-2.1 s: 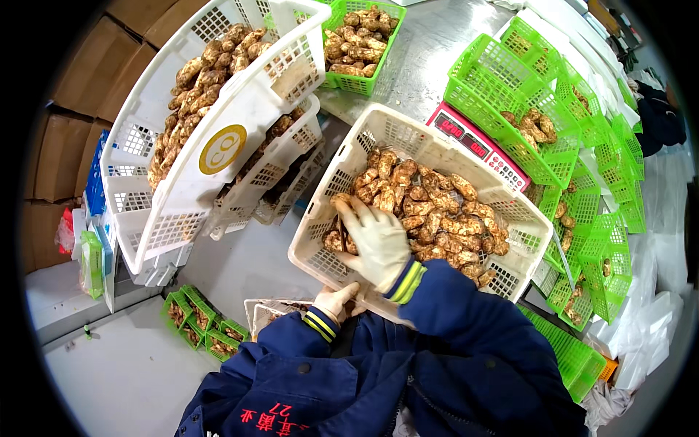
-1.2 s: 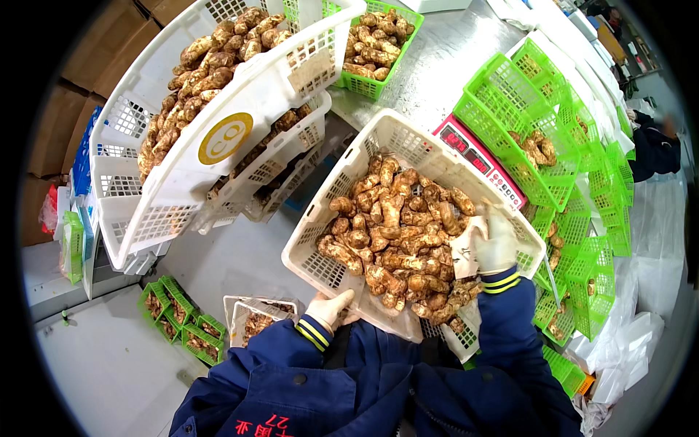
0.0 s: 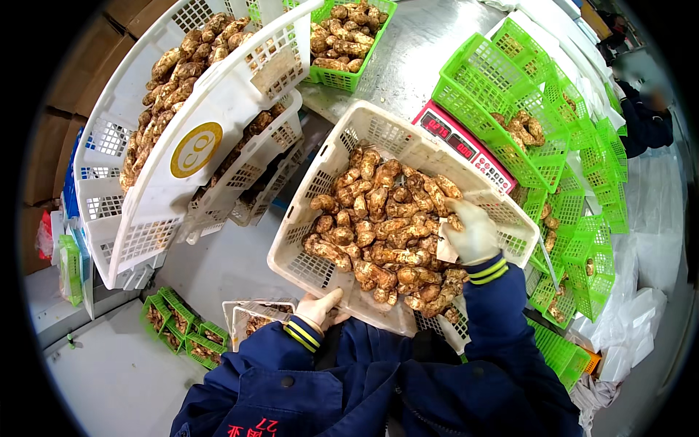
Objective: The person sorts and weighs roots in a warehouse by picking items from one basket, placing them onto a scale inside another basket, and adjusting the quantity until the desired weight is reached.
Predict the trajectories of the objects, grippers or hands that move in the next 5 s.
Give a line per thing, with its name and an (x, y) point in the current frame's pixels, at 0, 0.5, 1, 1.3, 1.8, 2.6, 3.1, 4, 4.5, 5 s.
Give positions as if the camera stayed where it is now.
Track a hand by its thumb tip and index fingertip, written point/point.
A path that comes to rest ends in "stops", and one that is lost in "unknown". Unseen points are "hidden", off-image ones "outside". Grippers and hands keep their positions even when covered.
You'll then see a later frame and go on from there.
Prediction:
white plastic basket of mushrooms: (401, 216) (399, 219) (407, 216) (408, 220) (407, 219) (388, 222) (398, 222) stops
thick brown matsutake mushroom: hidden (389, 176) (407, 206) (418, 217) (426, 220) (498, 150) (520, 132) stops
long brown matsutake mushroom: hidden hidden hidden hidden hidden hidden hidden (424, 216) (527, 118) (495, 100)
right hand: (446, 223)/(449, 199) (390, 207)/(387, 204) (425, 228)/(413, 207) (437, 218)/(405, 211) (448, 216)/(408, 212) (494, 152)/(495, 146) (403, 212)/(393, 194) (435, 222)/(412, 193) (529, 117)/(534, 113) (435, 231)/(425, 212)

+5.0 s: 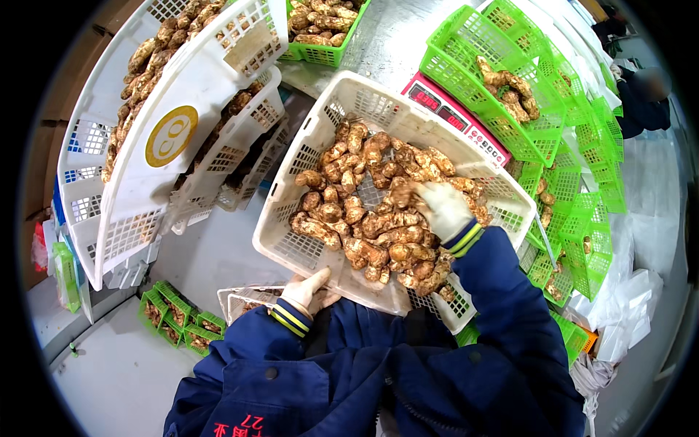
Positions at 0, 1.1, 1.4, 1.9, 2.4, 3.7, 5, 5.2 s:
long brown matsutake mushroom: hidden hidden hidden (386, 207) (366, 203) (350, 204) (365, 194) (399, 179)
right hand: (427, 206)/(416, 187) (465, 210)/(454, 191) (368, 228)/(365, 197) (375, 210)/(386, 198) (383, 212)/(374, 192) (356, 216)/(349, 177) (367, 209)/(349, 190) (414, 174)/(396, 156)

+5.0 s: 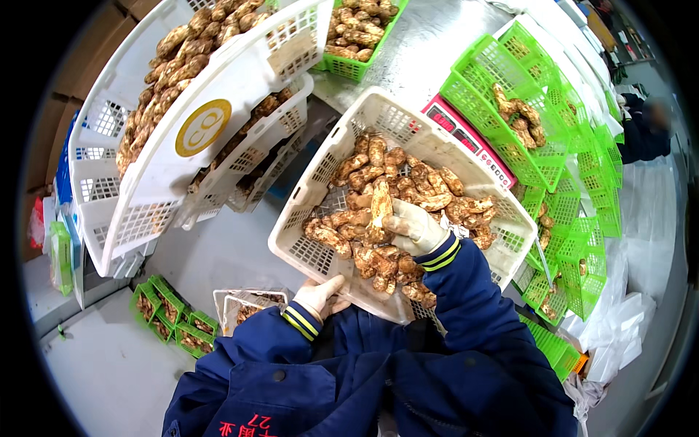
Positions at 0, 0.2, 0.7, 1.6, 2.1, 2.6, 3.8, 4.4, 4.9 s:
long brown matsutake mushroom: (380, 208) (413, 195) (525, 107) stops
brown matsutake mushroom: hidden hidden hidden (374, 156) (374, 156) (374, 156) (388, 166) hidden hidden
right hand: (383, 222)/(365, 203) (429, 192)/(413, 174) (429, 166)/(421, 146) (349, 215)/(349, 198) (361, 206)/(356, 182) (379, 194)/(375, 171) (400, 170)/(394, 159) (367, 237)/(364, 219) (425, 217)/(420, 184)

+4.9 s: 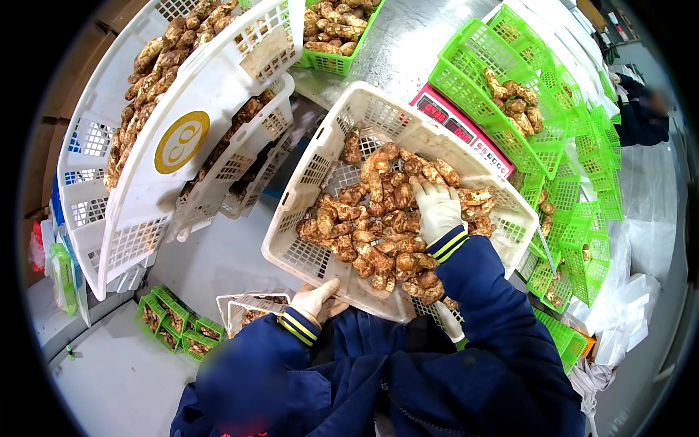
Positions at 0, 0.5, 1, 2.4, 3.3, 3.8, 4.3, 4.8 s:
pale stubby matsutake mushroom: hidden hidden hidden hidden hidden (381, 271) (367, 273) (409, 236)
right hand: (421, 211)/(414, 178) (355, 232)/(358, 205) (398, 187)/(384, 153) (402, 209)/(398, 185) (378, 269)/(366, 227) (396, 260)/(386, 236) (384, 278)/(364, 252) (411, 252)/(388, 223)

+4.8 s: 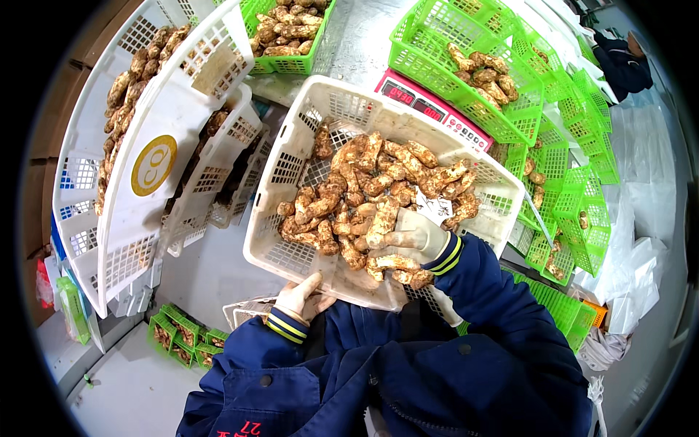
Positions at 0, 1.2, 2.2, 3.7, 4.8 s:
white handwritten paper label: (434, 208) (434, 208) (420, 183) (334, 163) (334, 163)
pale stubby matsutake mushroom: (382, 222) (435, 33) stops
right hand: (386, 238)/(363, 212) (471, 200)/(451, 187) (431, 192)/(430, 182) (405, 250)/(400, 237) (438, 209)/(423, 207)

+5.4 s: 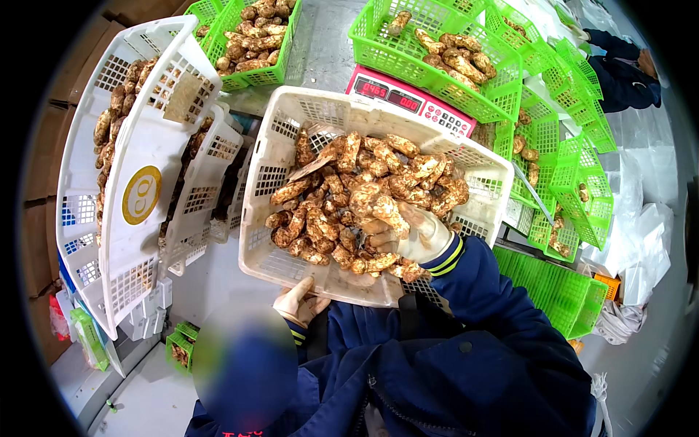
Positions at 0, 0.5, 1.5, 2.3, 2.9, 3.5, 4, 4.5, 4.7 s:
round-capped matsutake mushroom: (382, 209) (370, 215) (362, 191) stops
mottled matsutake mushroom: hidden hidden (383, 243) (399, 230) (390, 225) hidden hidden hidden hidden
pale long matsutake mushroom: hidden hidden hidden hidden hidden (405, 253) (407, 215) (388, 211) (379, 217)
right hand: (403, 204)/(376, 210) (385, 221)/(370, 215) (403, 247)/(390, 237) (407, 231)/(373, 212) (391, 240)/(376, 202) (419, 260)/(406, 236) (412, 224)/(404, 203) (395, 225)/(399, 208) (395, 238)/(396, 212)

